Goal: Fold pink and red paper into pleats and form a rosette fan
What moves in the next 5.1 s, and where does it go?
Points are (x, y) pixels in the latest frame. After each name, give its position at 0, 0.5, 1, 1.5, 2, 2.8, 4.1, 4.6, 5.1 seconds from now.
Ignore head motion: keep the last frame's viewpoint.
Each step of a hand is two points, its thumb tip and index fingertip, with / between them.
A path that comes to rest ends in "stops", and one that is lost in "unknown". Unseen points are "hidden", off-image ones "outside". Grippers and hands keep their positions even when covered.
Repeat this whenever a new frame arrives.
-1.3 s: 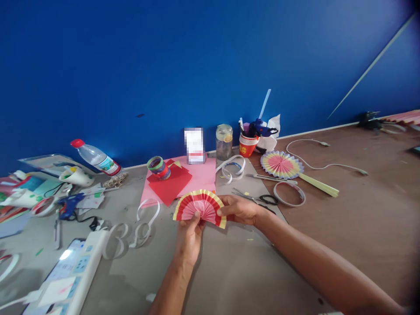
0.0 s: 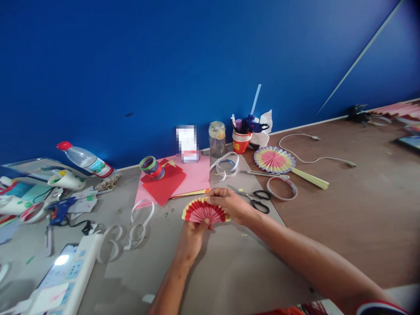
pink and red pleated paper fan with yellow edge: (205, 212) (191, 203) (198, 192) (197, 195) (190, 204) (201, 216) (208, 217) (200, 209) (203, 214)
left hand: (211, 219)/(211, 224) (194, 209)/(192, 207) (187, 207)/(183, 204) (183, 208)/(182, 206) (191, 208)/(192, 204) (197, 211)/(192, 206) (204, 218)/(204, 212) (194, 211)/(193, 207) (197, 213)/(196, 209)
right hand: (206, 199)/(208, 200) (202, 206)/(203, 208) (210, 189)/(214, 195) (207, 201)/(207, 193) (205, 201)/(202, 187) (204, 209)/(200, 214) (211, 199)/(205, 203) (209, 205)/(209, 207) (209, 204)/(211, 209)

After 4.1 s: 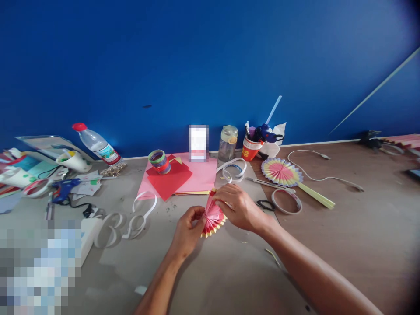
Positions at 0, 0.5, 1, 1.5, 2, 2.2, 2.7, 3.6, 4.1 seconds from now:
pink and red pleated paper fan with yellow edge: (213, 217) (206, 209) (207, 214) (210, 216) (212, 218) (210, 217) (208, 212) (211, 210) (214, 214)
left hand: (208, 218)/(208, 212) (199, 209)/(198, 206) (202, 212)/(200, 208) (202, 216)/(203, 209) (203, 220)/(207, 210) (203, 219)/(206, 204) (203, 218)/(207, 211) (201, 220)/(203, 222) (209, 220)/(213, 210)
right hand: (218, 200)/(212, 203) (215, 205)/(215, 207) (214, 205)/(215, 210) (215, 205)/(210, 204) (219, 208)/(210, 208) (217, 212)/(207, 207) (216, 208)/(208, 207) (223, 219)/(222, 219) (221, 214)/(217, 211)

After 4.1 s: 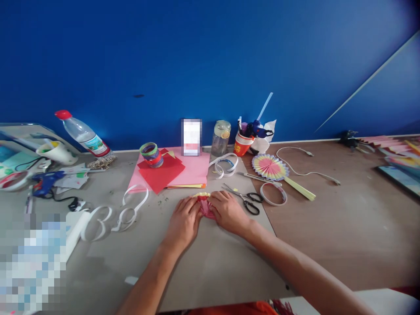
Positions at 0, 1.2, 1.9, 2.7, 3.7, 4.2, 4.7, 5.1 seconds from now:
pink and red pleated paper fan with yellow edge: (205, 206) (210, 210) (196, 198) (199, 200) (202, 201) (203, 203) (205, 201) (206, 194)
left hand: (200, 212)/(204, 202) (197, 212)/(200, 196) (200, 203)/(200, 198) (204, 206)/(202, 205) (212, 216)/(207, 215) (212, 217)/(210, 218) (209, 218)/(206, 218) (195, 211)/(200, 209)
right hand: (212, 206)/(208, 203) (209, 197)/(203, 193) (204, 192)/(203, 181) (205, 194)/(202, 185) (207, 188)/(204, 182) (204, 199)/(203, 191) (207, 195)/(205, 190) (210, 190)/(208, 186)

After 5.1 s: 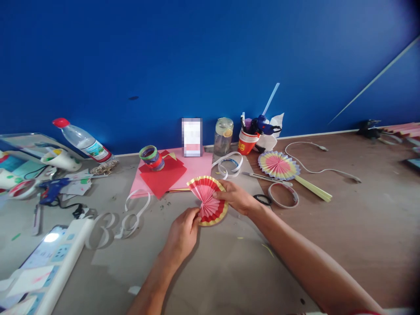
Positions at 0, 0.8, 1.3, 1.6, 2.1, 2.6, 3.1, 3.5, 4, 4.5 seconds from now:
pink and red pleated paper fan with yellow edge: (209, 199) (214, 206) (199, 196) (199, 196) (196, 197) (199, 195) (195, 195) (195, 201) stops
left hand: (197, 218)/(203, 214) (192, 210)/(191, 205) (184, 205)/(176, 196) (193, 211)/(191, 202) (189, 206)/(185, 196) (193, 209)/(198, 208) (192, 207)/(194, 205) (195, 208)/(199, 208) (200, 212)/(204, 216) (203, 210)/(209, 216)
right hand: (212, 196)/(211, 190) (211, 196)/(208, 181) (213, 207)/(213, 200) (210, 200)/(213, 193) (208, 210)/(208, 190) (207, 202)/(211, 194) (208, 203)/(209, 193) (209, 211)/(203, 205) (210, 204)/(209, 206) (210, 201)/(209, 202)

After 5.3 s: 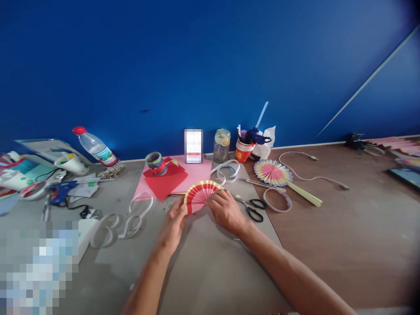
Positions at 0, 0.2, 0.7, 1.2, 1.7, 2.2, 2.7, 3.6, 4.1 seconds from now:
pink and red pleated paper fan with yellow edge: (201, 196) (197, 201) (198, 197) (203, 210) (213, 227) (213, 226) (213, 224) (212, 226) (210, 222)
left hand: (188, 204)/(192, 200) (188, 204)/(187, 204) (189, 204)/(188, 209) (192, 212)/(192, 217) (198, 222)/(192, 229) (200, 220)/(198, 220) (199, 214)/(197, 213) (197, 212)/(194, 217) (195, 214)/(193, 220)
right hand: (210, 204)/(206, 206) (207, 210)/(203, 213) (207, 207)/(203, 209) (207, 213)/(197, 196) (211, 213)/(204, 212) (212, 213)/(204, 211) (209, 208)/(201, 201) (213, 219)/(199, 207) (214, 213)/(203, 208)

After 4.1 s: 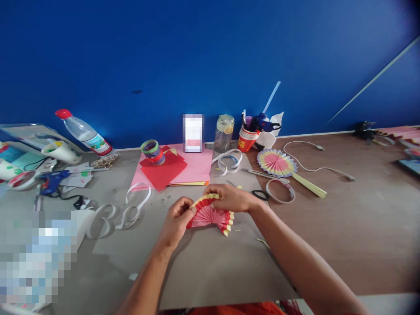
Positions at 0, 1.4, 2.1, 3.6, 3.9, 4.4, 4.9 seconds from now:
pink and red pleated paper fan with yellow edge: (211, 214) (210, 223) (210, 221) (206, 220) (207, 220) stops
right hand: (215, 205)/(204, 199) (205, 208)/(209, 208) (207, 204)/(212, 205) (210, 201)/(207, 205) (210, 200)/(208, 205) stops

